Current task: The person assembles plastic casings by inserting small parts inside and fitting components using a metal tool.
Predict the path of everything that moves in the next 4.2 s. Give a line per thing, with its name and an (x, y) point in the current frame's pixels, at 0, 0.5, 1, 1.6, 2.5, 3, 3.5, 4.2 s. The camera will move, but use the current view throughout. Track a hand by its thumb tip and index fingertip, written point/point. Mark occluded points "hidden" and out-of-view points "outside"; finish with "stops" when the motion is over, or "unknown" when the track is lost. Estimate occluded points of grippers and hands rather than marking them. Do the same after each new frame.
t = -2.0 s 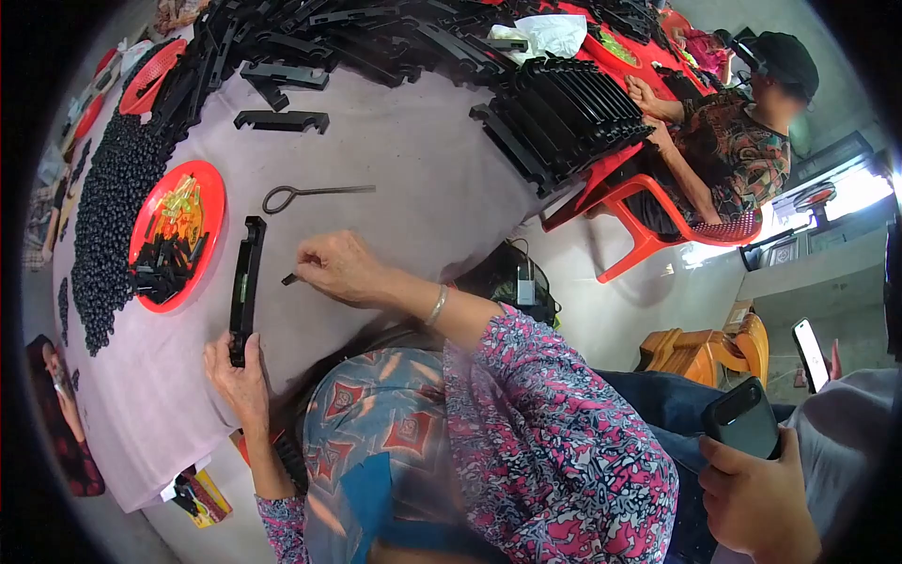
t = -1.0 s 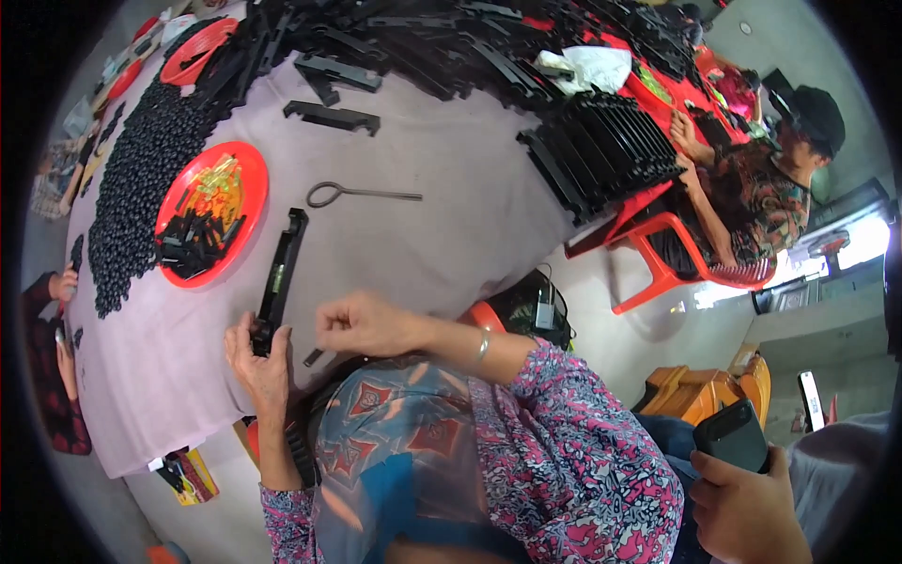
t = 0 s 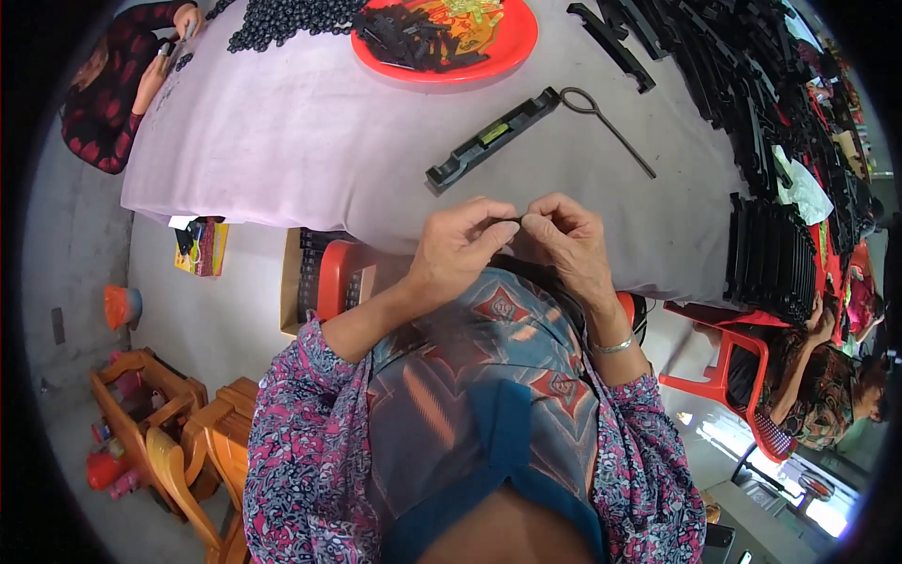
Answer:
black plastic casing with green vial: (493, 138) (493, 138) (508, 139) (528, 186) (524, 187) (525, 185) (525, 183) (529, 179)
small black plastic strip: (513, 220) (528, 188) (543, 156) (530, 182) (527, 183) (529, 181) (529, 184) hidden
left hand: (510, 230)/(514, 217) (491, 192)/(467, 146) (495, 160)/(487, 134) (510, 208)/(513, 175) (505, 208)/(505, 176) (500, 210)/(512, 192) (500, 209)/(513, 186) (501, 204)/(518, 183)
right hand: (527, 216)/(526, 221) (549, 184)/(549, 193) (567, 149)/(566, 162) (549, 178)/(553, 191) (549, 169)/(554, 182) (548, 167)/(552, 179) (543, 173)/(551, 173) (555, 183)/(564, 167)

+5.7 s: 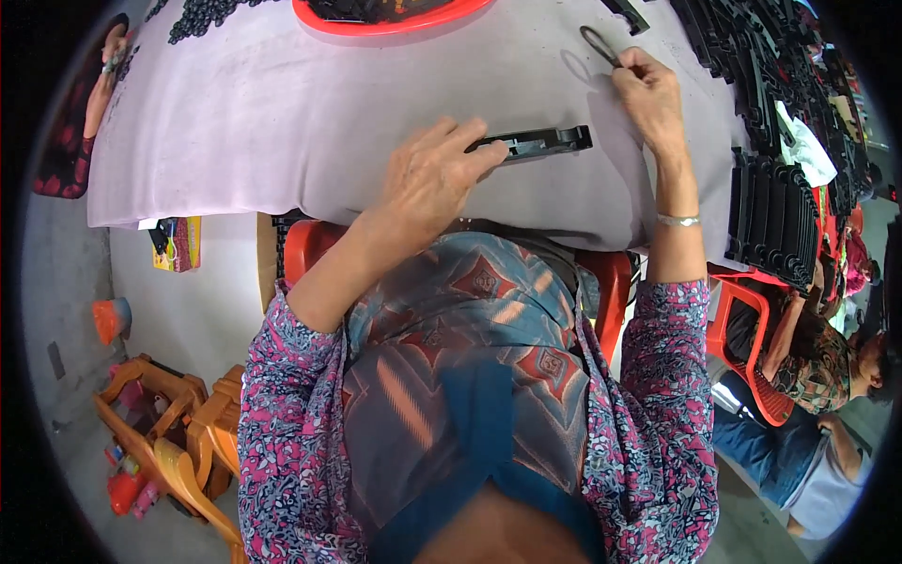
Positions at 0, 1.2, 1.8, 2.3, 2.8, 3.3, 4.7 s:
metal rod tool with loop handle: (620, 66) (611, 92) (558, 97) (580, 94) (591, 98) (604, 98) (614, 104)
right hand: (615, 74)/(615, 75) (631, 44)/(599, 103) (562, 55)/(551, 107) (602, 53)/(572, 100) (606, 58)/(580, 104) (635, 59)/(579, 109) (635, 64)/(596, 111)

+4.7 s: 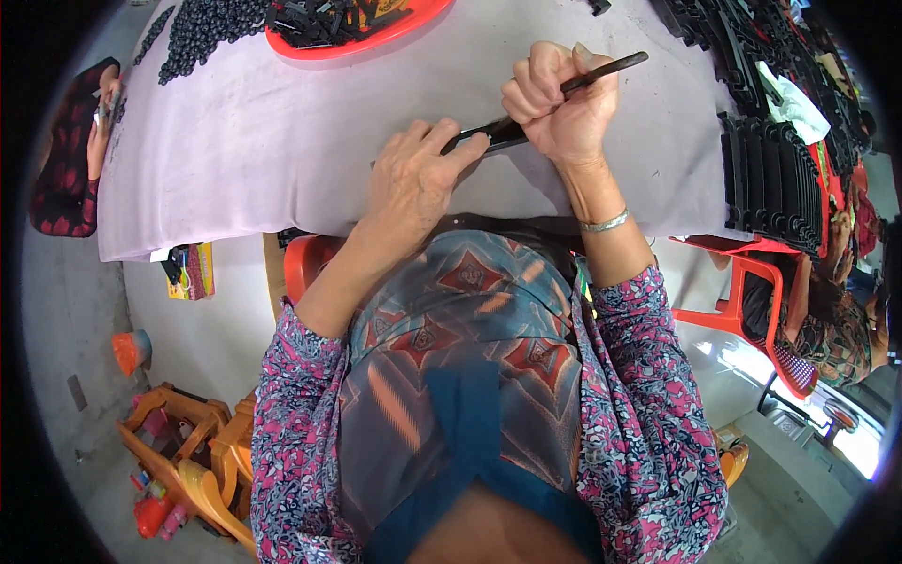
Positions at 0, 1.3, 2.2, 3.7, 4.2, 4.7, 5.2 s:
black plastic casing with green vial: (479, 138) (482, 141) (473, 140) (488, 119) (489, 123) (477, 141) (479, 138)
metal rod tool with loop handle: (575, 83) (595, 87) (553, 94) (439, 69) (430, 65) (567, 73) (576, 74)
left hand: (457, 163)/(478, 139) (460, 162)/(473, 141) (463, 164)/(481, 142) (421, 154)/(443, 129) (431, 158)/(449, 135) (459, 163)/(480, 140) (458, 163)/(481, 141)
right hand: (588, 39)/(558, 93) (609, 46)/(581, 93) (566, 53)/(537, 105) (416, 64)/(416, 71) (415, 73)/(411, 72) (593, 26)/(543, 94) (608, 37)/(553, 93)

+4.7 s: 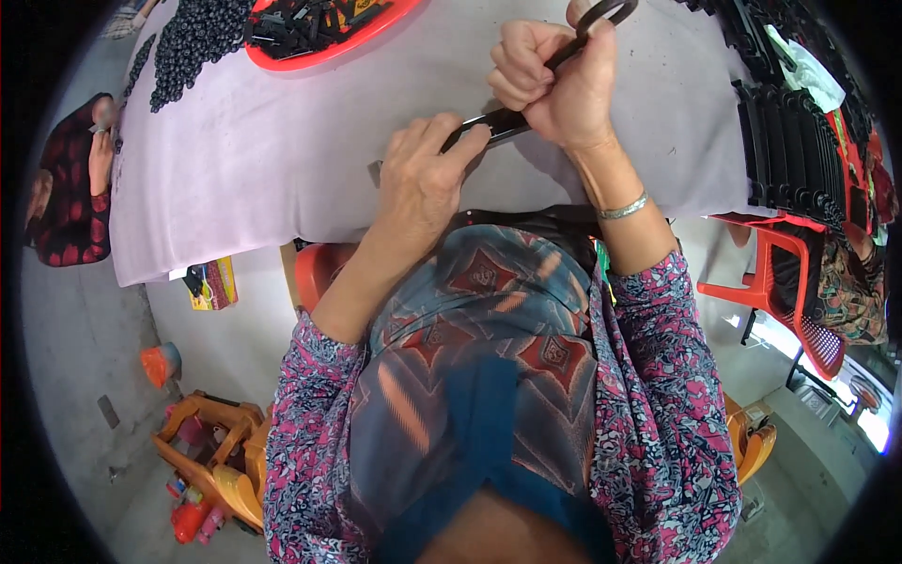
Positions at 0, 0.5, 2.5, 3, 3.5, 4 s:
metal rod tool with loop handle: (567, 51) (576, 51) (564, 60) (567, 61) (597, 48) (617, 58)
left hand: (463, 156)/(482, 130) (462, 156)/(483, 131) (460, 153)/(487, 126) (462, 154)/(487, 129) (460, 154)/(482, 128) (463, 156)/(476, 111)
right hand: outside/(543, 76) (606, 7)/(554, 73) (586, 9)/(536, 85) (584, 12)/(538, 85) outside/(567, 76) outside/(618, 47)

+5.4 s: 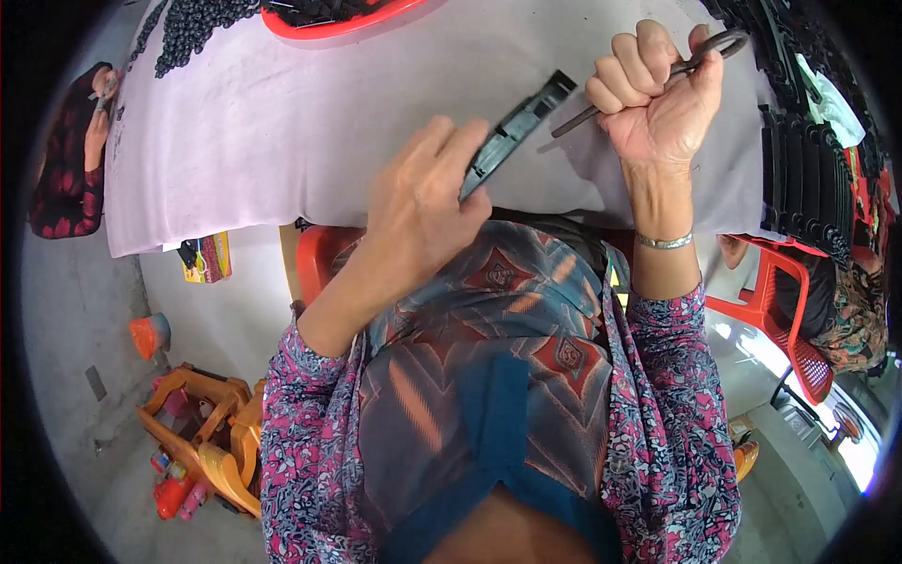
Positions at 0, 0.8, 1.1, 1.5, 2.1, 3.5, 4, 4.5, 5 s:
black plastic casing with green vial: (493, 152) (505, 155) (503, 154) (507, 156) (513, 150) (501, 164) (494, 169) (482, 173) (477, 164)
metal rod tool with loop handle: (662, 76) (627, 75) (628, 75) (629, 75) (625, 71) (617, 91) stops
left hand: (472, 183)/(480, 125) (496, 194)/(516, 159) (495, 190)/(514, 159) (500, 188)/(518, 158) (496, 176)/(517, 157) (480, 204)/(479, 159) (477, 198)/(479, 162) (457, 193)/(471, 159) (458, 191)/(465, 165)
right hand: (701, 29)/(668, 79) (652, 32)/(618, 88) unknown

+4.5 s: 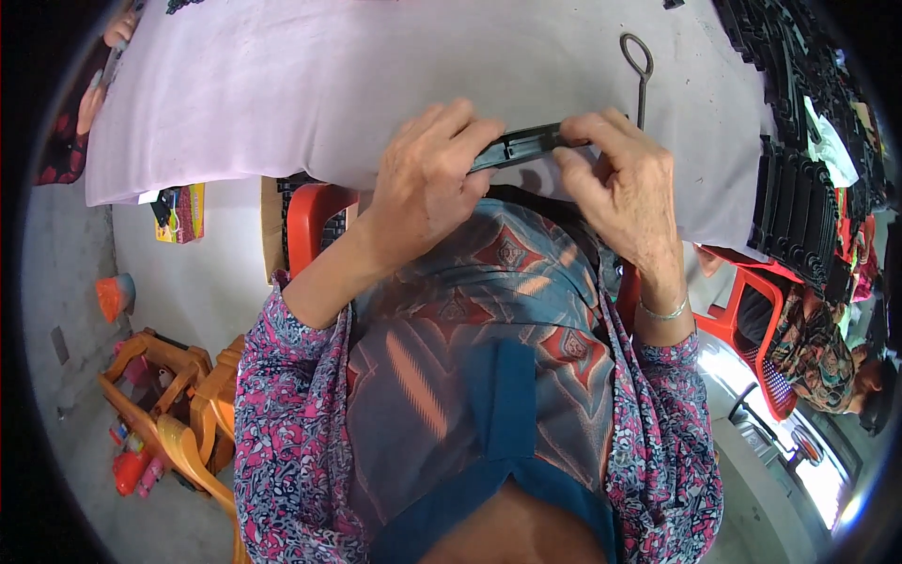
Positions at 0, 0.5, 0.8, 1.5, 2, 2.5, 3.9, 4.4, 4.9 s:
black plastic casing with green vial: (514, 147) (504, 140) (499, 140) (468, 127) (217, 53) (194, 83) (184, 88) stops
empty black plastic casing: hidden outside outside outside outside outside (516, 72) (510, 90) (515, 100)
left hand: (473, 167)/(495, 134) (474, 164)/(488, 140) (471, 170)/(485, 136) (452, 150)/(461, 116) (221, 95)/(198, 93) (197, 114)/(169, 116) (460, 98)/(455, 43) (463, 121)/(455, 79) (467, 131)/(463, 90)
right hand: (566, 158)/(567, 135) (508, 175)/(512, 163) (498, 172)/(509, 161) (489, 169)/(498, 158) (569, 107)/(568, 102) (662, 14)/(677, 11) (586, 108)/(579, 103) (575, 22)/(569, 15) outside

